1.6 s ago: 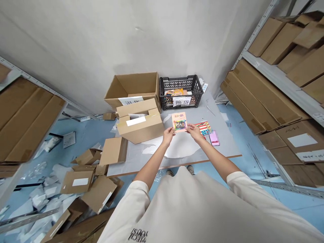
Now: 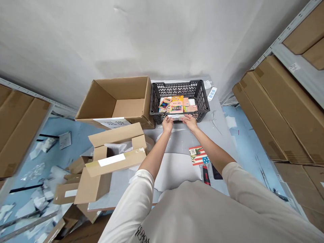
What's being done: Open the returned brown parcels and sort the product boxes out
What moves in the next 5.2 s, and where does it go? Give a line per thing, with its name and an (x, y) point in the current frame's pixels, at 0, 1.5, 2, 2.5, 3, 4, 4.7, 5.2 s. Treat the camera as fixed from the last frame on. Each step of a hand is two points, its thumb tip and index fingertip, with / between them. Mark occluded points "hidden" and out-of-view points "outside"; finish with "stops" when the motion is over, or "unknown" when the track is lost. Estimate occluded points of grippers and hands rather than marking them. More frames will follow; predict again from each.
American flag product box: (199, 155) (203, 155) (203, 151) (202, 152) (184, 163) (185, 164) (178, 165) (178, 165)
left hand: (174, 119)/(171, 116) (190, 162)/(190, 160) (197, 156)/(199, 150) (196, 158)/(194, 147) (183, 173)/(177, 165) (190, 180)/(187, 171) (172, 177)/(172, 172) (173, 178)/(171, 171)
right hand: (181, 118)/(183, 116) (207, 162)/(207, 161) (215, 163)/(212, 161) (210, 163)/(207, 162) (194, 170)/(191, 167) (190, 167)/(191, 167) (188, 174)/(186, 170) (187, 174)/(186, 170)

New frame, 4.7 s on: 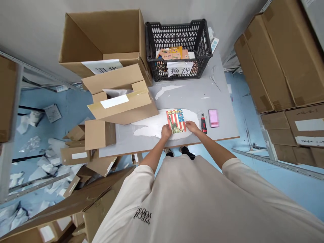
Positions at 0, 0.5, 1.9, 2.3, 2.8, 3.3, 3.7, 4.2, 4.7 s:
American flag product box: (176, 121) (176, 121) (179, 108) (184, 97) (173, 76) (141, 68) (128, 56) stops
opened brown parcel with white label: (122, 99) (122, 99) (122, 99) (122, 99) (122, 99) (122, 99) (122, 99) (126, 101) (134, 101)
left hand: (171, 129)/(171, 126) (172, 130)/(170, 125) (171, 117)/(169, 116) (174, 113)/(170, 102) (162, 98)/(159, 85) (132, 80)/(128, 71) (120, 76)/(114, 64) (115, 93)/(109, 81) (110, 113)/(96, 106)
right hand: (186, 125)/(184, 123) (185, 126)/(184, 124) (187, 123)/(186, 115) (187, 117)/(189, 110) (179, 91)/(179, 84) (146, 69)/(147, 67) (139, 67)/(140, 62) (143, 83)/(145, 81) (150, 97)/(154, 95)

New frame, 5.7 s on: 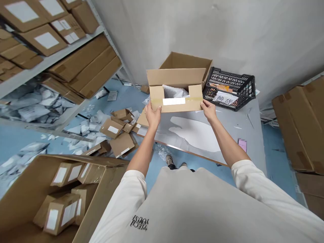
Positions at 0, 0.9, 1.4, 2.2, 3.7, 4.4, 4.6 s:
opened brown parcel with white label: (175, 92) (114, 116) (125, 142) stops
small taped brown parcel: (143, 119) (143, 119) (143, 119) (149, 117) (202, 128) (203, 130) (203, 131)
left hand: (160, 106)/(153, 100) (92, 139)/(78, 140) (98, 142)/(84, 141) (144, 126)/(139, 124) (193, 132)/(193, 127) (191, 136)/(189, 127) (193, 133)/(191, 123)
right hand: (199, 102)/(198, 98) (125, 113)/(123, 110) (123, 116)/(126, 114) unknown

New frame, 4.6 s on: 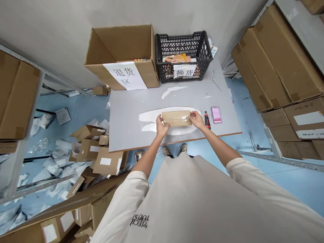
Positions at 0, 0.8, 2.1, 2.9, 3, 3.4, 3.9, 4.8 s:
small taped brown parcel: (176, 118) (176, 114) (175, 120) (177, 114) (178, 112) (179, 118) stops
left hand: (168, 125)/(161, 114) (168, 121)/(163, 113) (166, 125)/(162, 120) (164, 111)/(161, 108) (165, 112)/(162, 110) (167, 119)/(164, 118) stops
right hand: (189, 118)/(190, 113) (187, 118)/(189, 110) (188, 123)/(187, 118) (188, 111)/(190, 106) (189, 110)/(191, 108) (190, 115)/(192, 115) (188, 116)/(189, 108) (189, 116)/(191, 112)

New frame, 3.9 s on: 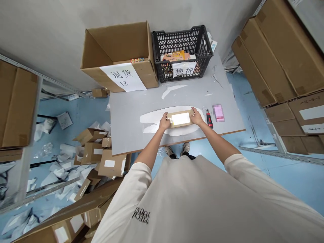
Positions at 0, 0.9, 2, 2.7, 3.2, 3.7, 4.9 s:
small taped brown parcel: (180, 119) (180, 119) (182, 113) (167, 114) (189, 109) (185, 111) (180, 114)
left hand: (170, 120)/(168, 112) (169, 119)/(165, 114) (175, 120)/(176, 118) (164, 118)/(163, 112) (182, 114)/(182, 109) (192, 113)/(188, 109) (174, 124)/(174, 117)
right hand: (189, 116)/(190, 107) (191, 116)/(192, 111) (195, 112)/(194, 113) (174, 114)/(178, 111) (197, 110)/(198, 105) (196, 104)/(193, 107) (202, 119)/(203, 116)

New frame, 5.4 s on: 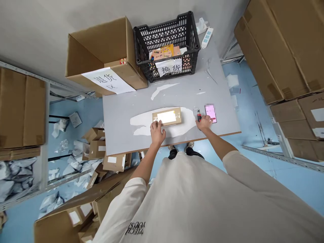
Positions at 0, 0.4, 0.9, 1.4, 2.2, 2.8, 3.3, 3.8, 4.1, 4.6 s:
red and black utility knife: (199, 117) (199, 115) (170, 113) (162, 119) (163, 119) (172, 118) (189, 117) (198, 114) (196, 116) (191, 118)
left hand: (164, 130)/(161, 120) (164, 131)/(162, 122) (163, 134)/(164, 123) (164, 135)/(165, 123) (163, 135)/(164, 124) (163, 136)/(165, 124) (162, 136)/(164, 123) (163, 135)/(164, 123) (174, 126)/(175, 117) (174, 126)/(175, 118)
right hand: (196, 120)/(200, 117) (197, 118)/(200, 117) (172, 115)/(173, 113) (164, 120)/(165, 120) (165, 120)/(166, 118) (175, 119)/(175, 118) (191, 118)/(191, 118) (199, 116)/(198, 116) (198, 117)/(199, 119) (193, 119)/(192, 120)

